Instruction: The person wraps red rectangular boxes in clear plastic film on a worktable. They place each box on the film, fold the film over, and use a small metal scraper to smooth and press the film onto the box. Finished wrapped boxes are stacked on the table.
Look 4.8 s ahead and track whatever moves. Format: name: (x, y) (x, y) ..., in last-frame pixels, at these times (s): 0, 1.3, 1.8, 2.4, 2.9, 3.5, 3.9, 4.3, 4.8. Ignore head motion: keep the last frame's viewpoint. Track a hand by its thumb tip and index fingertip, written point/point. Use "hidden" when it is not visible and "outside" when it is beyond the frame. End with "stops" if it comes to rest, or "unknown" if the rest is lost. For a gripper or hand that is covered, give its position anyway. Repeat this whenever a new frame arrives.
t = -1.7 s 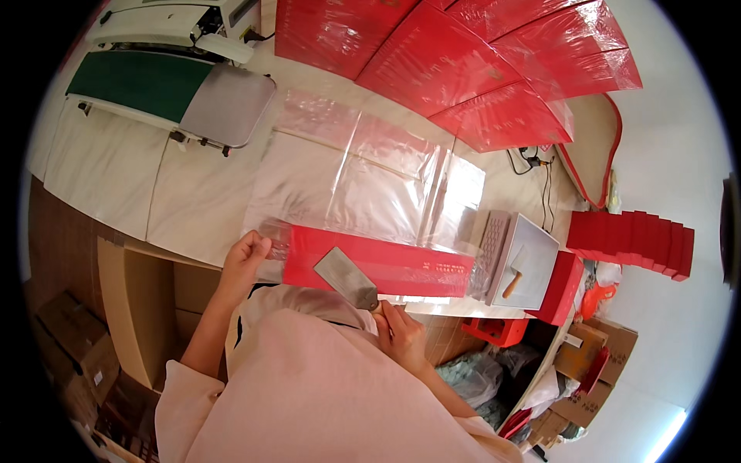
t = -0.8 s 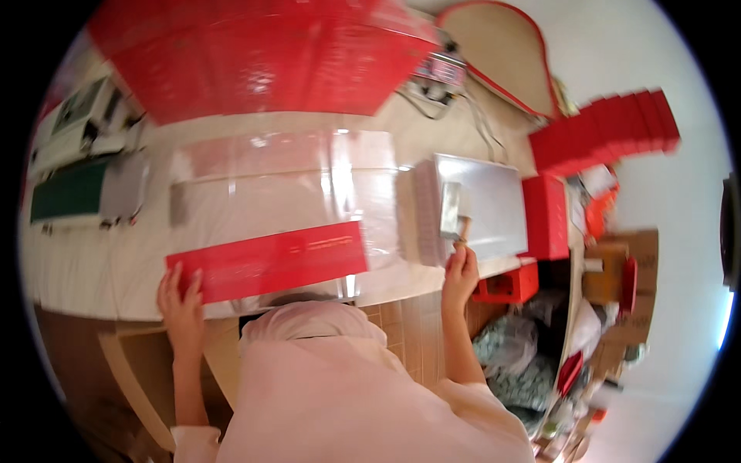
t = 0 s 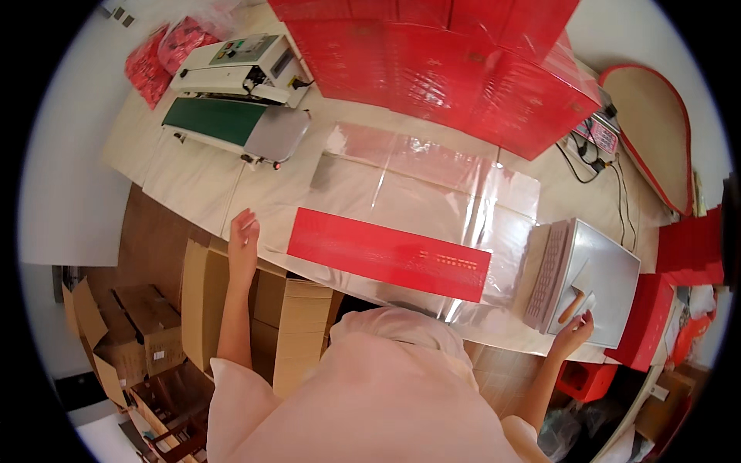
metal scraper with wooden handle: (582, 310) (580, 325) stops
left hand: (254, 223)/(252, 212) (275, 219)/(271, 230) (275, 217)/(275, 227) (267, 217)/(271, 226) (263, 256)/(272, 257) (279, 235)/(286, 229) (302, 227)/(306, 231) stops
right hand: (578, 313)/(586, 311) (503, 277)/(488, 276) (492, 276)/(485, 286) (530, 277)/(517, 281) (410, 266)/(426, 222) (471, 239)/(499, 211) (512, 278)/(506, 279) stops

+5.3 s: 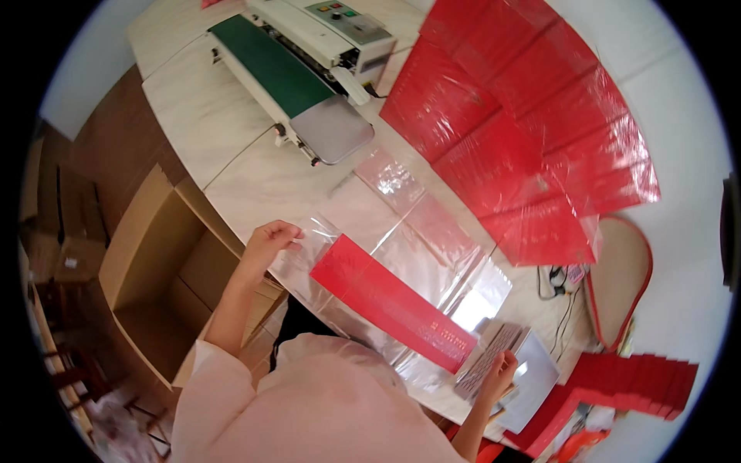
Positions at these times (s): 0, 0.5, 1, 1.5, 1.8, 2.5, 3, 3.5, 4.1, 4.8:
red box in clear film: (391, 303) (384, 300) (387, 278) (396, 253) (404, 262) (423, 266) (403, 252) (419, 261) (424, 256) (421, 253)
metal scraper with wooden handle: (515, 379) (515, 379) (515, 379) (515, 379) (515, 379) (518, 364) (490, 358) (496, 364) (490, 355) (474, 364)
left hand: (292, 229)/(299, 233) (292, 278)/(302, 278) (292, 216)/(322, 207) (311, 179)/(332, 165) (323, 193)/(326, 167) (487, 325)/(476, 327) (467, 303)/(450, 302) (460, 338)/(465, 326) (445, 330)/(449, 326) (460, 315)/(458, 306)
right hand: (497, 353)/(498, 351) (368, 313)/(378, 268) (391, 339)/(442, 306) (402, 323)/(458, 301) (491, 361)/(504, 361) (504, 377)/(503, 378) (482, 377)/(492, 370) (489, 380)/(495, 379) (487, 374)/(493, 372) (486, 389)/(497, 381)

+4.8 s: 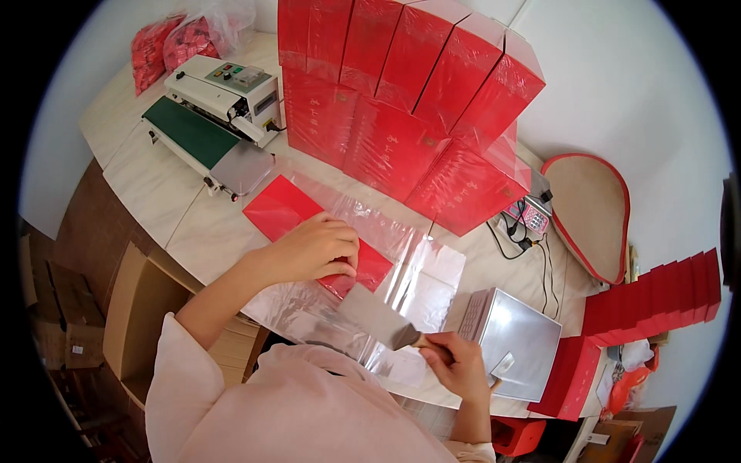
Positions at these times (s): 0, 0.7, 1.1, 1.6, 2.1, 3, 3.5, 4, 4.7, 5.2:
red box in clear film: (315, 237) (316, 246) (313, 243) (313, 245) (313, 239) (314, 241) (301, 237) (312, 245) (310, 256) (310, 256)
metal scraper with wooden handle: (384, 322) (381, 276) (383, 268) (385, 271) (378, 305) (482, 308) (498, 334) (497, 343) stops
left hand: (350, 275)/(344, 267) (344, 242)/(345, 238) (364, 242)/(367, 219) (355, 243)/(352, 240) (237, 194)/(241, 182) (218, 197)/(232, 185) (228, 182)/(256, 179) (239, 200)/(260, 196) (271, 307)/(286, 301) (260, 252)/(271, 244)
right hand: (420, 351)/(430, 339) (416, 310)/(423, 305) (413, 300)/(420, 298) (411, 301)/(423, 303) (411, 339)/(419, 335) (496, 332)/(495, 340) (474, 344)/(492, 338) (342, 303)/(368, 286) (397, 264)/(366, 260) (469, 352)/(475, 349)

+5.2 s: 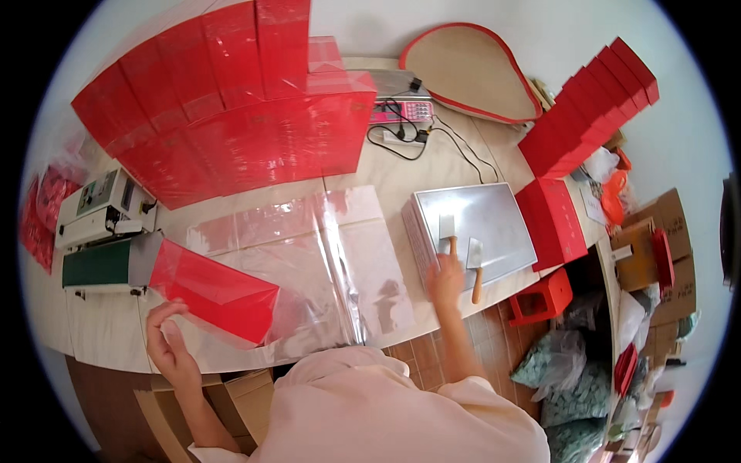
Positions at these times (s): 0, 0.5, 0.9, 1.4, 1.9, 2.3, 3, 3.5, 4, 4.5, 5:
metal scraper with wooden handle: (476, 267) (477, 263) (363, 301) (261, 352) (203, 341) (233, 351) (220, 329) (208, 311) (241, 330) (228, 316) (202, 335)
left hand: (172, 320)/(178, 307) (264, 323)/(251, 312) (247, 303)/(236, 308) (251, 301)/(240, 306) (225, 298)/(214, 294) (223, 303)/(215, 296) (230, 296)/(226, 282) (232, 299)/(230, 295) (228, 304)/(227, 298) (225, 310)/(223, 307) (238, 341)/(225, 331)
right hand: (431, 267)/(435, 261) (476, 274)/(482, 276) (402, 316)/(404, 305) (354, 347)/(354, 333) (320, 338)/(324, 324) (349, 350)/(348, 335) (332, 333)/(335, 320) (313, 316)/(318, 304) (347, 325)/(351, 314) (340, 308)/(344, 295) (320, 331)/(320, 314)

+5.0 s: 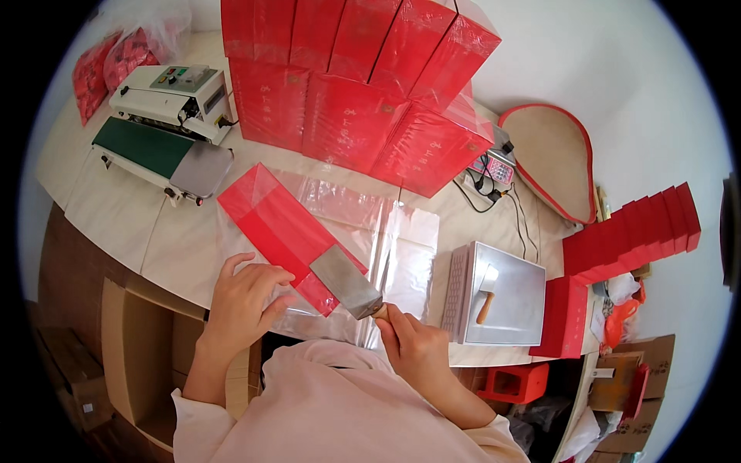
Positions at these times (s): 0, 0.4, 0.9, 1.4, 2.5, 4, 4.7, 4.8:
metal scraper with wooden handle: (351, 286) (331, 291) (341, 299) (354, 309) (364, 296) (305, 227) (267, 209) (297, 239)
left hand: (293, 300)/(285, 283) (287, 306)/(290, 298) (307, 281)/(301, 275) (327, 269)/(319, 258) (218, 189)/(229, 181) (234, 196)/(248, 194) (225, 194)/(245, 193) (220, 190)/(242, 186)
right hand: (380, 323)/(387, 308) (357, 327)/(366, 311) (370, 334)/(377, 321) (382, 343)/(388, 330) (388, 328)/(390, 323) (312, 253)/(325, 247) (289, 229)/(301, 224) (318, 265)/(331, 258)

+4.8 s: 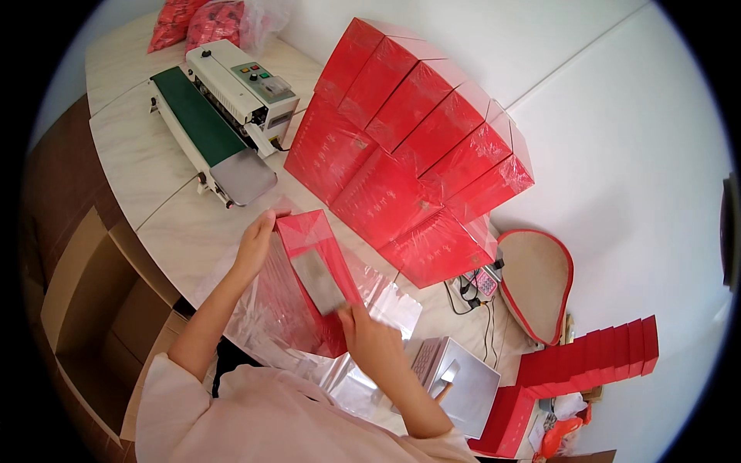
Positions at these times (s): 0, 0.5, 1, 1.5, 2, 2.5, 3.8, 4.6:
red box in clear film: (315, 281) (320, 284) (318, 290) (317, 281) (319, 279) (321, 282) (300, 286) (321, 281)
metal scraper with wooden handle: (323, 286) (361, 317) (321, 218) (437, 276) (453, 402) hidden (457, 406) (457, 406)
left hand: (273, 211)/(288, 217) (282, 212)/(296, 212) (284, 215)/(286, 205) (281, 212)/(285, 193) (322, 328)/(333, 311) (307, 369)/(312, 368) (254, 250)/(287, 249) (238, 213)/(262, 203)
right hand: (341, 315)/(352, 313) (372, 349)/(385, 358) (334, 240)/(345, 246) (440, 300)/(434, 306) (449, 407)/(438, 414) (447, 380)/(460, 377) (341, 398)/(373, 357) (319, 327)/(381, 302)

